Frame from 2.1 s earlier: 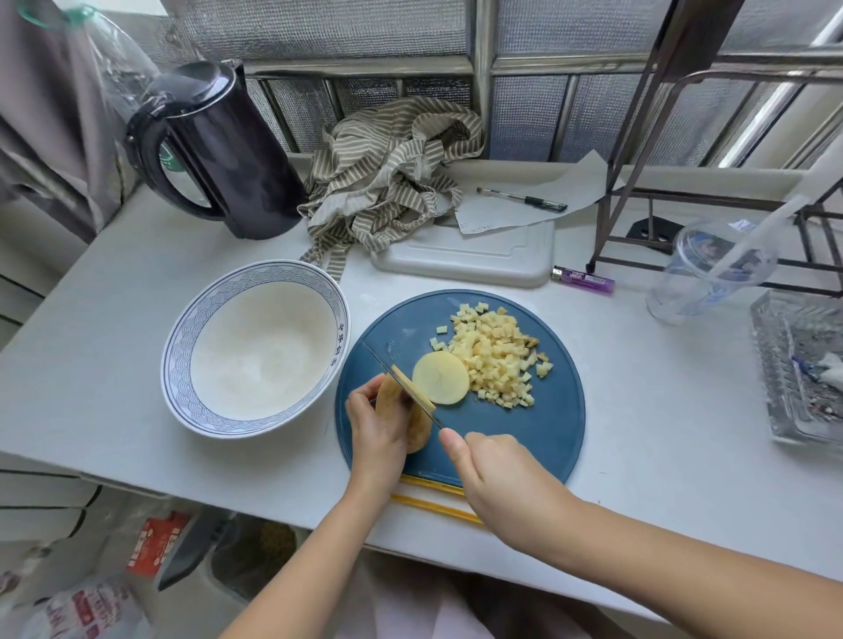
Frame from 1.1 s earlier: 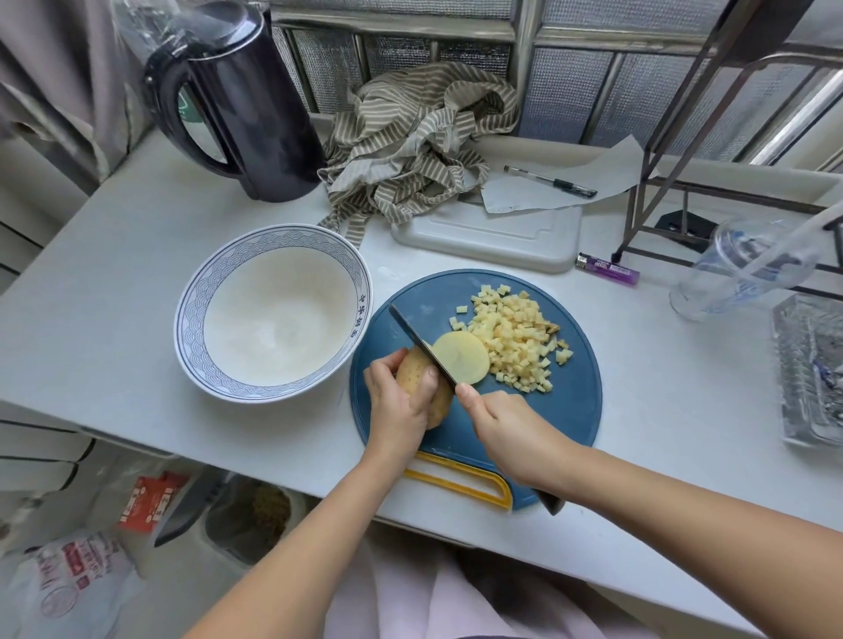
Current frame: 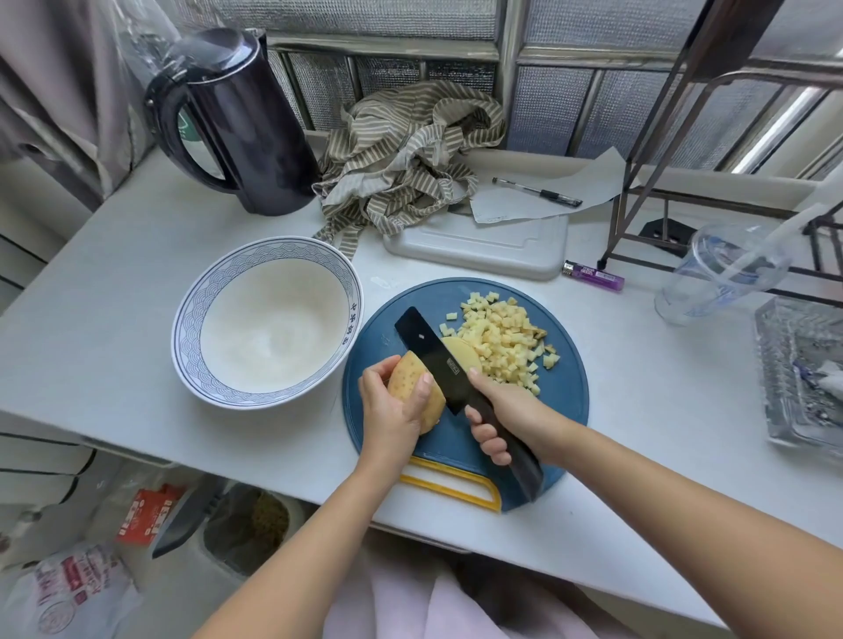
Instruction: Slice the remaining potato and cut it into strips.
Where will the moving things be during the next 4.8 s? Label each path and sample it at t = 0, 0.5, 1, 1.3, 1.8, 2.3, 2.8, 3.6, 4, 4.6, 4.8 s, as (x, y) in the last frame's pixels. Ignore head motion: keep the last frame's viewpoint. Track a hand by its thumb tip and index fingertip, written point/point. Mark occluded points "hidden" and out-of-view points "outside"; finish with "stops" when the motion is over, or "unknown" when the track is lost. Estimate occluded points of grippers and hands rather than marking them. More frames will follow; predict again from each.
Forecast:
black kitchen knife: (458, 390) (467, 391) (462, 402) (455, 400) (448, 396) (447, 393) (475, 437) (463, 418) (449, 406) (445, 400) (441, 395)
right hand: (465, 366)/(476, 417) (475, 379)/(498, 437) (470, 393)/(494, 449) (464, 394)/(485, 453) (453, 386)/(476, 439) (451, 385)/(471, 438) (484, 432)/(509, 494) (479, 428)/(497, 484) (459, 405)/(478, 459) (450, 398)/(474, 447) (444, 391)/(467, 439)

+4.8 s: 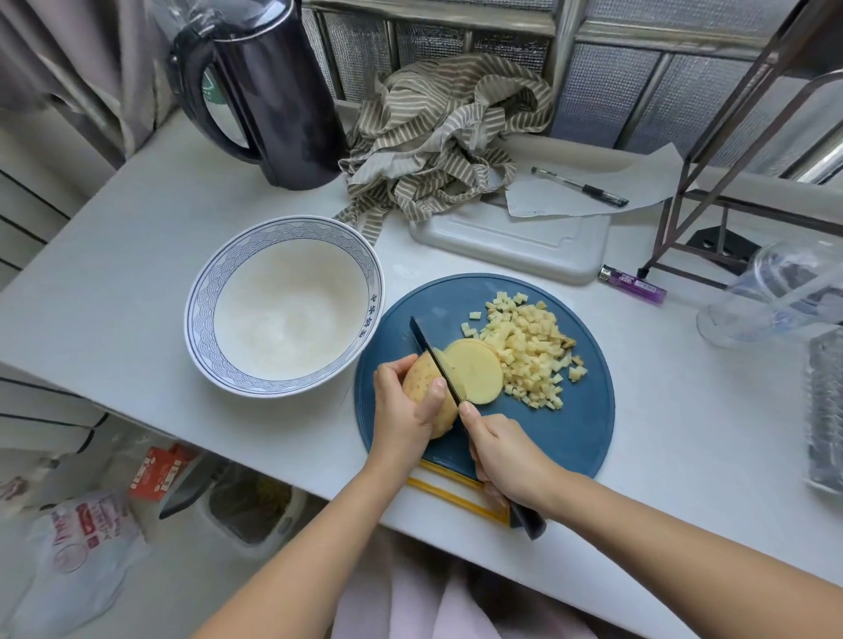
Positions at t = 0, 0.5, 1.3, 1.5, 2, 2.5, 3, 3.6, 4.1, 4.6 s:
black kitchen knife: (457, 401) (481, 396) (562, 366) (574, 355) (557, 363) (533, 373) (590, 363) (590, 360) (609, 390) (534, 447)
unpeeled potato: (431, 391) (430, 397) (452, 270) (446, 303) (424, 306) stops
stack of potato slices: (474, 370) (474, 370) (474, 370) (474, 370) (474, 370) (474, 370) (471, 375) (477, 374) (461, 351) (420, 383)
left hand: (444, 381)/(414, 358) (472, 426)/(429, 369) (468, 300)/(438, 262) (441, 330)/(433, 278) (474, 267)/(470, 245) (498, 338)/(488, 337) (493, 352)/(483, 357) (479, 407)/(493, 328) (470, 390)/(453, 324) (451, 394)/(390, 363)
right hand: (461, 397)/(481, 450) (492, 381)/(506, 438) (555, 378)/(606, 415) (566, 367)/(616, 405) (555, 378)/(589, 411) (535, 381)/(562, 394) (591, 383)/(639, 423) (586, 384)/(635, 421) (606, 421)/(655, 459) (534, 463)/(569, 501)

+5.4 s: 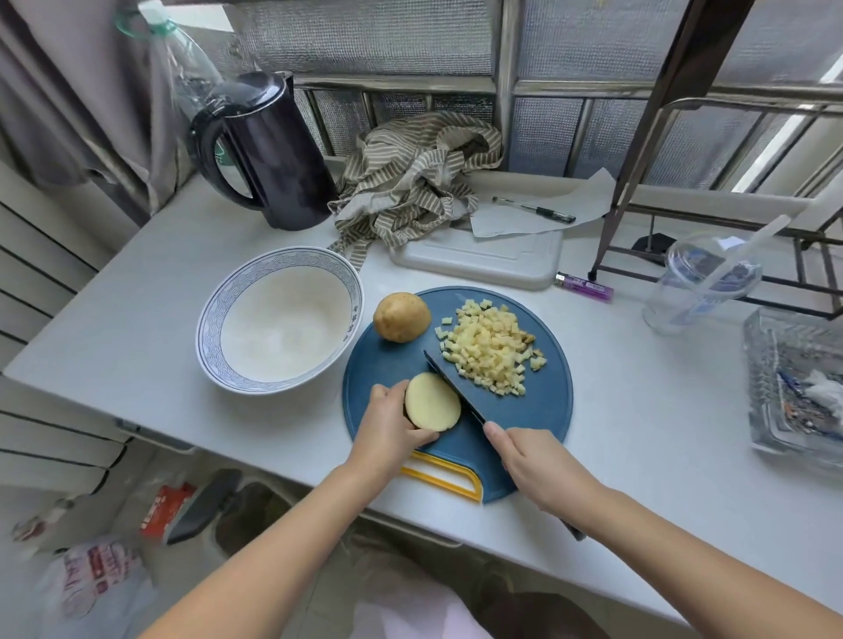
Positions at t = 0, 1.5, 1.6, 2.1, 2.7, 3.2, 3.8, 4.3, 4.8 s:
black kitchen knife: (477, 415) (487, 408) (495, 405) (489, 428) (471, 414) (479, 399) (468, 417) (475, 410) (468, 409)
stack of potato slices: (432, 402) (434, 406) (427, 384) (430, 402) (433, 413) (436, 414) stops
left hand: (439, 433)/(417, 380) (432, 408)/(421, 386) (420, 394)/(416, 378) (436, 437)/(410, 367) (441, 437)/(412, 388) (453, 432)/(419, 384) (447, 432)/(433, 407) (449, 431)/(441, 400) (449, 429)/(439, 404)
right hand: (485, 419)/(512, 466) (495, 400)/(526, 450) (505, 398)/(533, 449) (497, 420)/(514, 478) (481, 416)/(506, 461) (488, 392)/(520, 438) (482, 425)/(509, 458) (485, 409)/(523, 446) (480, 407)/(513, 446)

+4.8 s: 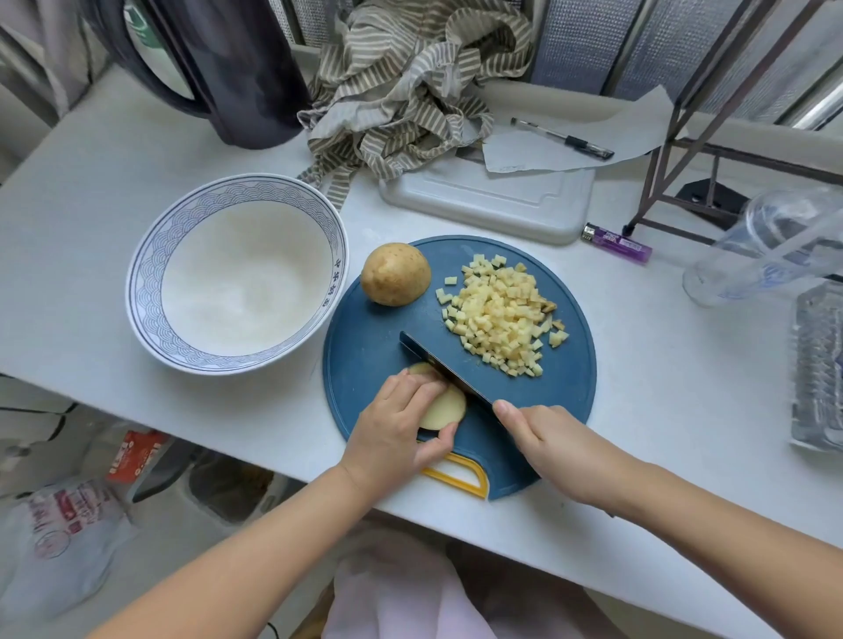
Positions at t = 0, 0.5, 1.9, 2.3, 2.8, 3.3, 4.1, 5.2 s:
black kitchen knife: (479, 397) (486, 407) (471, 402) (477, 401) (482, 411) (476, 415) (470, 408) (469, 414)
left hand: (452, 415)/(441, 383) (453, 418)/(440, 383) (449, 415)/(437, 395) (451, 419)/(439, 389) (452, 420)/(439, 391) (452, 420)/(444, 394) (450, 418)/(437, 402) (451, 421)/(437, 393)
right hand: (494, 397)/(531, 444) (498, 404)/(535, 454) (488, 401)/(519, 452) (490, 397)/(524, 450) (493, 399)/(527, 455) (488, 405)/(524, 463) (480, 391)/(510, 447) (481, 403)/(516, 465)

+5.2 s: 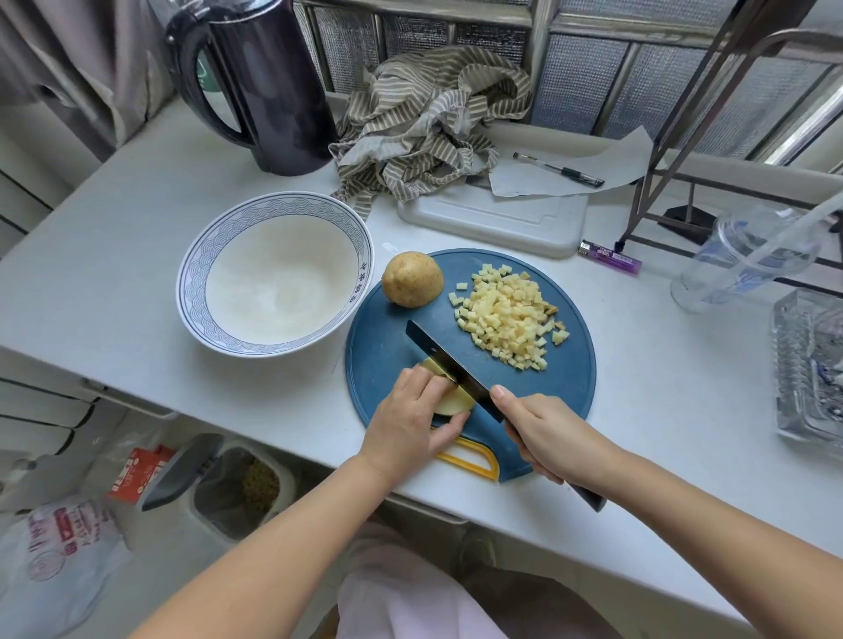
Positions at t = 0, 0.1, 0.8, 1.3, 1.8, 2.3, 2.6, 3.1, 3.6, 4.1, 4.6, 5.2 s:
left hand: (463, 408)/(450, 383) (464, 406)/(451, 383) (461, 402)/(445, 396) (459, 407)/(444, 387) (461, 410)/(452, 383) (460, 408)/(453, 384) (461, 407)/(452, 390) (459, 406)/(447, 395) (459, 405)/(441, 394) (460, 406)/(441, 393) (460, 406)/(448, 395) (459, 404)/(443, 401)
right hand: (492, 384)/(524, 439) (490, 384)/(523, 439) (478, 382)/(501, 437) (479, 378)/(504, 422) (494, 388)/(518, 444) (485, 390)/(512, 447) (482, 393)/(509, 453) (477, 388)/(493, 441) (475, 380)/(502, 431) (480, 388)/(508, 444) (478, 389)/(505, 447) (473, 386)/(500, 445)

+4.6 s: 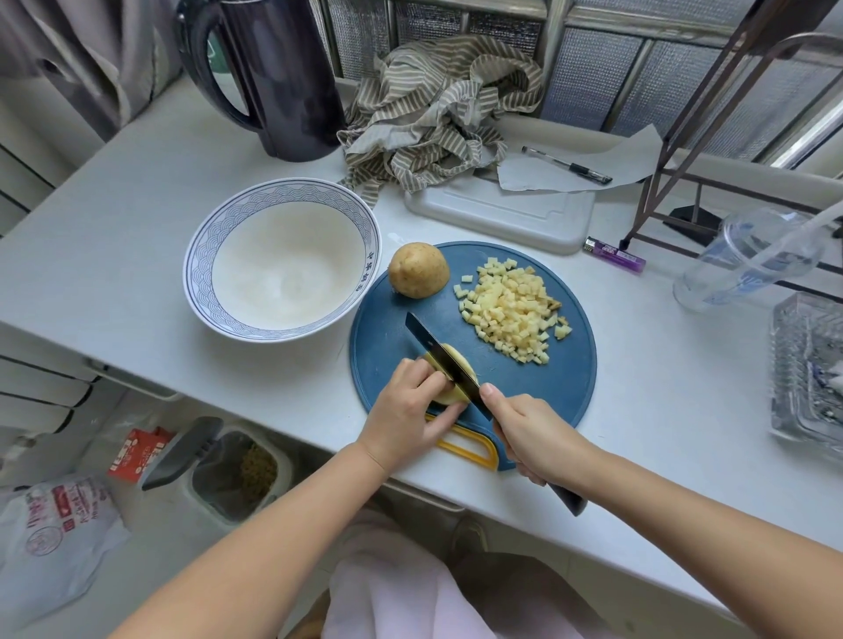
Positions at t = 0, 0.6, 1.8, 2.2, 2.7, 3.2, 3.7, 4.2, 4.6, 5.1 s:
black kitchen knife: (474, 393) (468, 388) (482, 377) (473, 388) (468, 389) (462, 389) (460, 387) (472, 385) (474, 393) (471, 398)
left hand: (462, 397)/(451, 386) (461, 395)/(445, 392) (449, 404)/(441, 386) (450, 403)/(443, 384) (449, 403)/(442, 386) (448, 402)/(439, 392) (449, 401)/(440, 390) (448, 401)/(439, 388) (446, 402)/(436, 379) (441, 400)/(437, 392)
right hand: (482, 380)/(506, 438) (476, 378)/(501, 436) (488, 364)/(512, 419) (481, 373)/(507, 430) (475, 376)/(501, 439) (471, 377)/(492, 437) (468, 372)/(487, 426) (479, 372)/(504, 429) (485, 380)/(510, 438) (480, 389)/(503, 447)

